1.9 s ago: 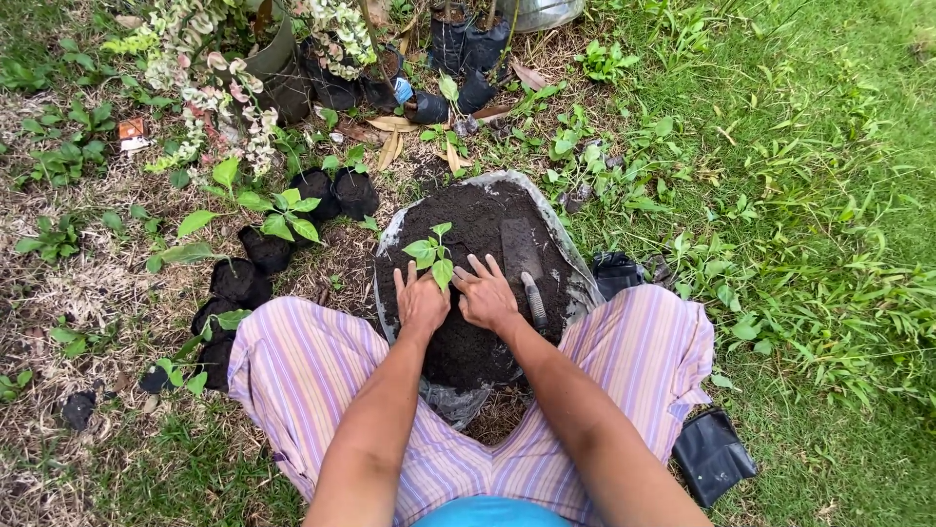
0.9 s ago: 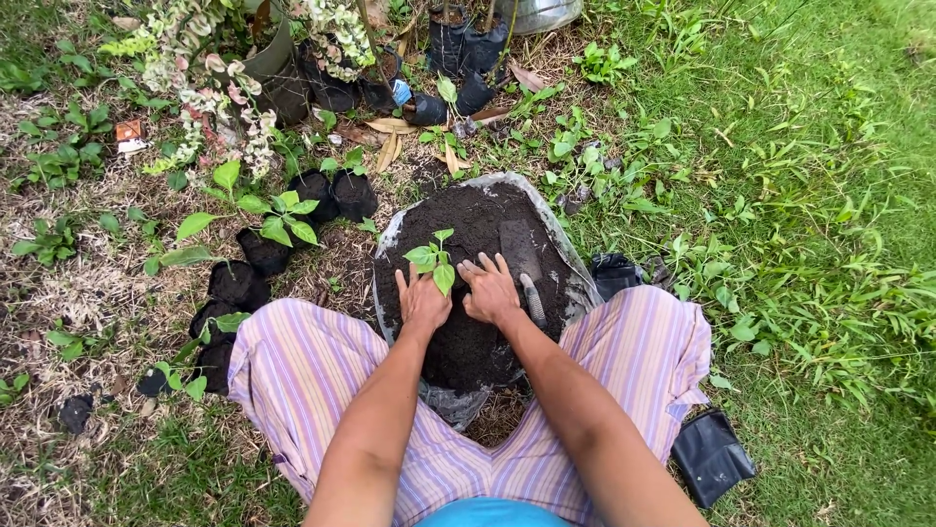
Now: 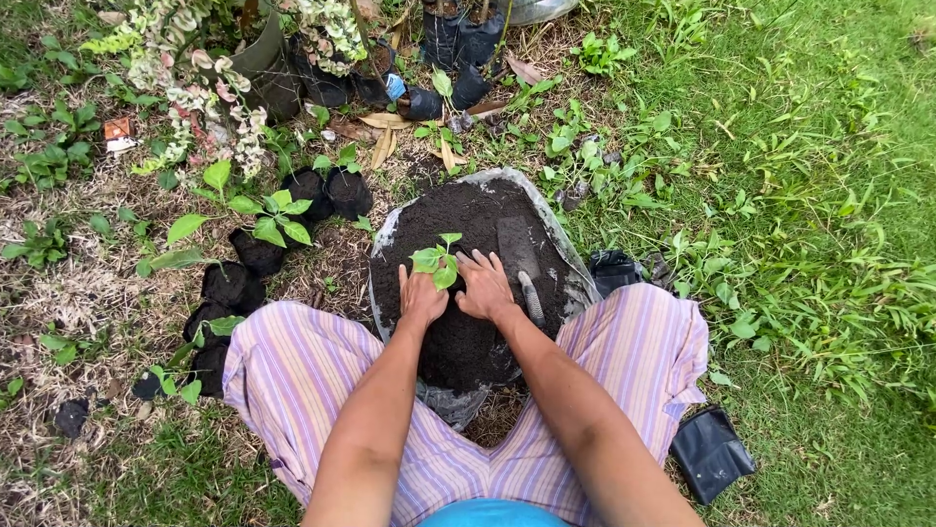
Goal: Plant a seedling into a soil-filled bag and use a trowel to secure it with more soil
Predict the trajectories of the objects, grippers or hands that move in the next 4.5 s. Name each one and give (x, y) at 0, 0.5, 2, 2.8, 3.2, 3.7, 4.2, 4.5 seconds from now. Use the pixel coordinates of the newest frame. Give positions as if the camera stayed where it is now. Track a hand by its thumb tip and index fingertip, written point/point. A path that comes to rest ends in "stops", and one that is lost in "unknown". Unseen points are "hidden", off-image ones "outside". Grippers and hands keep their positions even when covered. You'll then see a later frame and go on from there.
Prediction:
seedling in a soil-filled black bag: (445, 269) (444, 269) (443, 271) (445, 275) (445, 273) (446, 264) (444, 255) (440, 239)
left hand: (442, 289)/(444, 260) (440, 291)/(443, 262) (425, 274)/(414, 270) (424, 283)/(420, 275) (425, 272)/(421, 264) (424, 267)/(424, 254) (424, 257)/(421, 247) (418, 242)/(417, 234)
right hand: (458, 297)/(456, 259) (458, 294)/(451, 267) (464, 268)/(479, 273) (470, 269)/(478, 274) (472, 268)/(478, 270) (481, 260)/(485, 269) (479, 247)/(483, 256) (473, 236)/(483, 247)

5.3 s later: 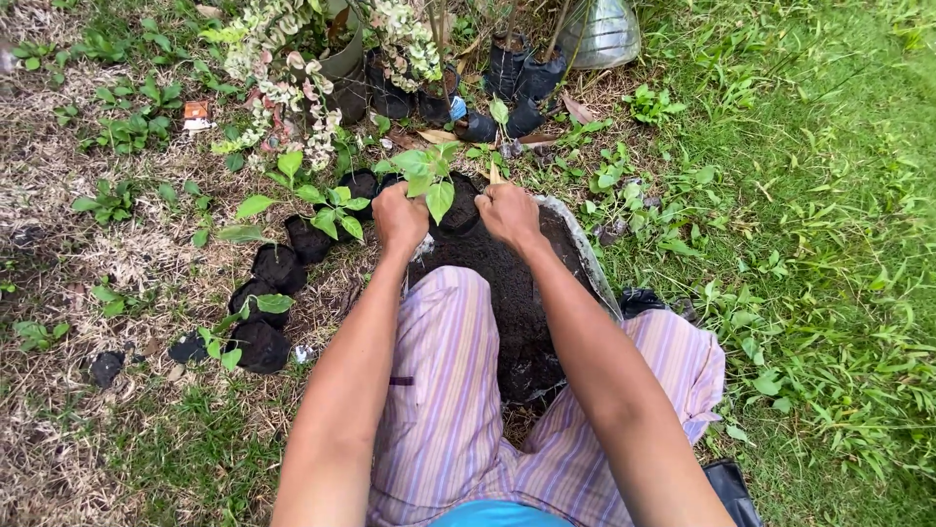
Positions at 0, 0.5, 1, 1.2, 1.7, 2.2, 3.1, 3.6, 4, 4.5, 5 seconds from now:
seedling in a soil-filled black bag: (445, 198) (384, 230) (342, 257) (332, 270) (325, 290) (325, 305) (374, 235) (377, 221) (378, 220) (372, 216) (366, 211)
left hand: (422, 196)/(419, 186) (368, 228)/(363, 218) (329, 267)/(321, 266) (315, 287)/(316, 279) (306, 314)/(308, 296) (309, 336)/(313, 335) (368, 260)/(365, 249) (368, 251)/(364, 237) (371, 249)/(370, 238) (365, 236)/(363, 232) (371, 247)/(372, 238)
right hand: (479, 201)/(488, 211) (416, 225)/(427, 228) (374, 256)/(384, 258) (362, 265)/(372, 263) (357, 287)/(366, 283) (354, 301)/(362, 298) (404, 230)/(407, 224) (407, 217)/(410, 216) (404, 213)/(407, 213) (402, 219)/(405, 223) (398, 215)/(403, 212)

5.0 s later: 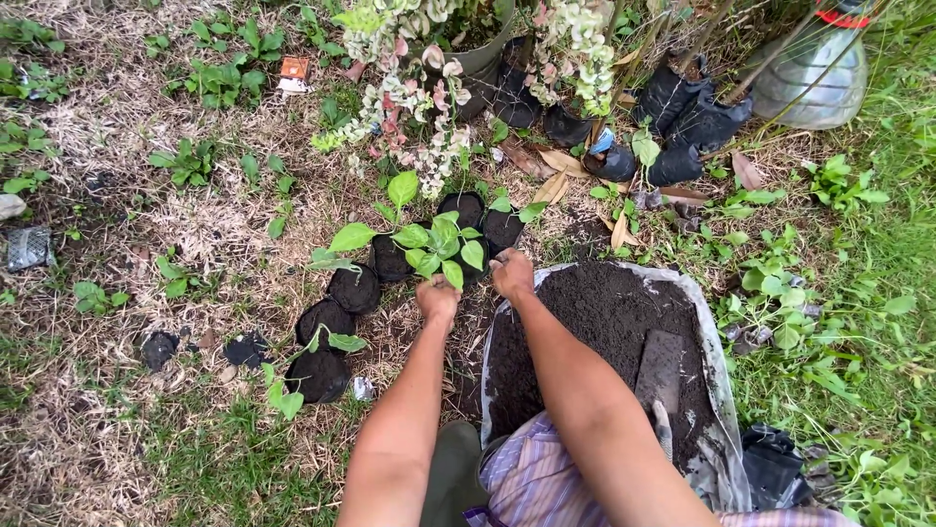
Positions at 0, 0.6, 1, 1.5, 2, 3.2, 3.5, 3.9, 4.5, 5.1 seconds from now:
left hand: (451, 286)/(456, 277) (493, 310)/(489, 304) (556, 298)/(553, 313) (632, 334)/(628, 333) (641, 354)/(640, 337) (673, 361)/(669, 350) (755, 393)/(756, 378) (890, 498)/(876, 491) (842, 506)/(839, 489) (833, 502)/(834, 486)
right hand: (491, 261)/(497, 257) (532, 266)/(544, 264) (600, 314)/(613, 315) (654, 360)/(663, 354) (668, 370)/(677, 363) (759, 380)/(771, 382) (843, 429)/(830, 442) (831, 508)/(845, 526) (758, 491)/(781, 486) (755, 491)/(764, 497)

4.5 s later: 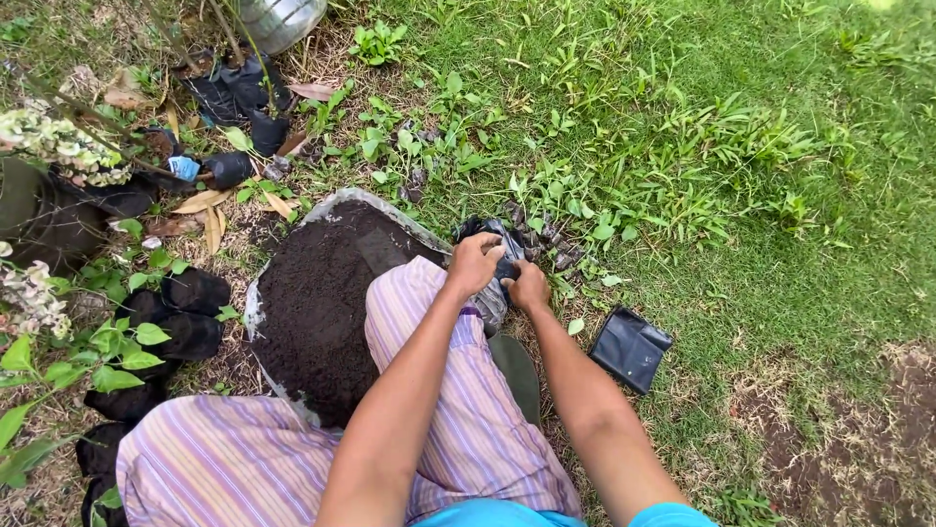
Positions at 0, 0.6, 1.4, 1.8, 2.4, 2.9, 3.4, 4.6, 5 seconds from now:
empty black plastic planting bag: hidden (508, 259) (488, 234) (438, 211) (334, 220) (302, 259) (300, 271) (327, 263) (327, 276)
left hand: (501, 248)/(499, 238) (500, 250)/(499, 239) (472, 222)/(471, 216) (401, 195)/(400, 190) (293, 241)/(285, 229) (272, 266)/(274, 262) (252, 277)/(259, 281) (272, 277)/(282, 282) (298, 279)/(300, 276)
right hand: (500, 280)/(510, 263) (511, 279)/(520, 276) (509, 243)/(516, 244) (465, 215)/(474, 205) (367, 222)/(365, 204) (329, 258)/(334, 250) (331, 258)/(333, 260) (334, 249)/(326, 246) (323, 258)/(317, 249)

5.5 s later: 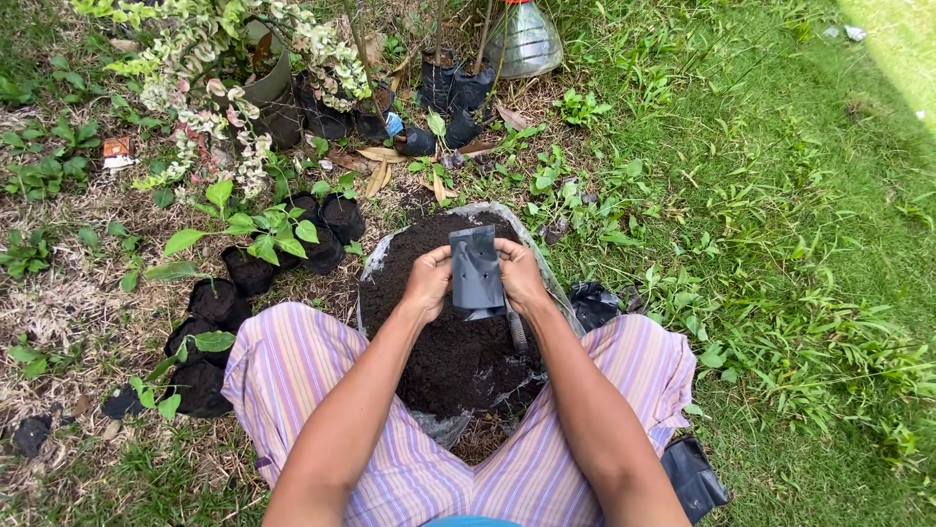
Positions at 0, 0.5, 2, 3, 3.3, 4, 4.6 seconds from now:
empty black plastic planting bag: (475, 271) (475, 272) (468, 249) (468, 247) (474, 242) (475, 238) (464, 250)
left hand: (465, 258)/(468, 250) (468, 257)/(469, 250) (442, 239)/(442, 242) (440, 234)/(444, 240) (441, 233)/(438, 235) (436, 230)/(442, 244) (447, 240)/(451, 249)
right hand: (480, 257)/(477, 246) (475, 257)/(472, 249) (497, 239)/(487, 245) (496, 243)/(491, 242) (499, 242)/(502, 233) (500, 243)/(502, 233) (488, 254)/(494, 241)

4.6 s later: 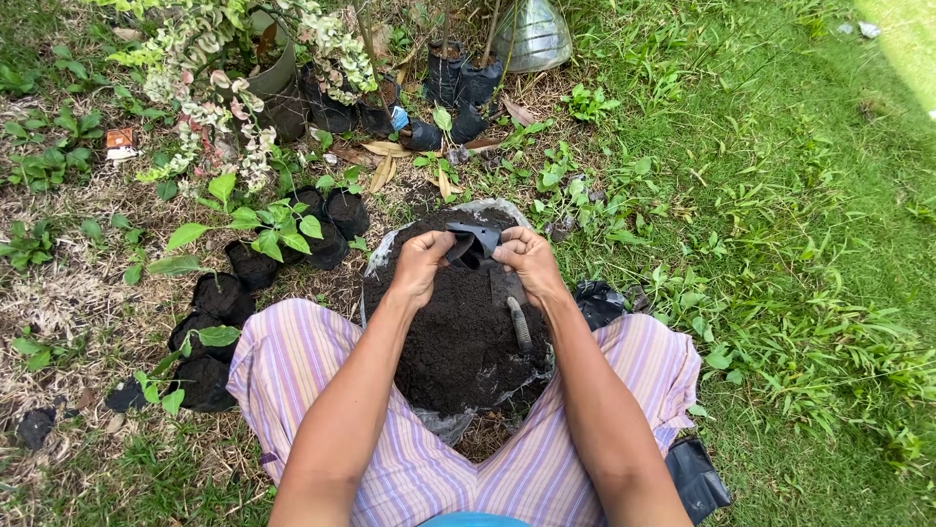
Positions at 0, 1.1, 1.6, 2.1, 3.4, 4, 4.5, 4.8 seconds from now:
empty black plastic planting bag: (469, 246) (470, 251) (479, 258) (488, 275) (441, 272) (435, 278) stops
flat-bladed hand trowel: (510, 294) (510, 294) (510, 294) (510, 294) (510, 294) (510, 283) (513, 269) (516, 264)
left hand: (452, 236)/(456, 244) (446, 229)/(451, 242) (441, 231)/(440, 242) (489, 263)/(441, 221) (421, 267)/(415, 266) (414, 272)/(408, 275) (411, 276)/(409, 279) (406, 277)/(413, 275)
right hand: (493, 250)/(499, 237) (497, 243)/(504, 236) (510, 248)/(513, 230) (512, 254)/(513, 235) (495, 296)/(509, 278) (527, 323)/(528, 316) (526, 298)/(541, 292) (521, 294)/(536, 281)

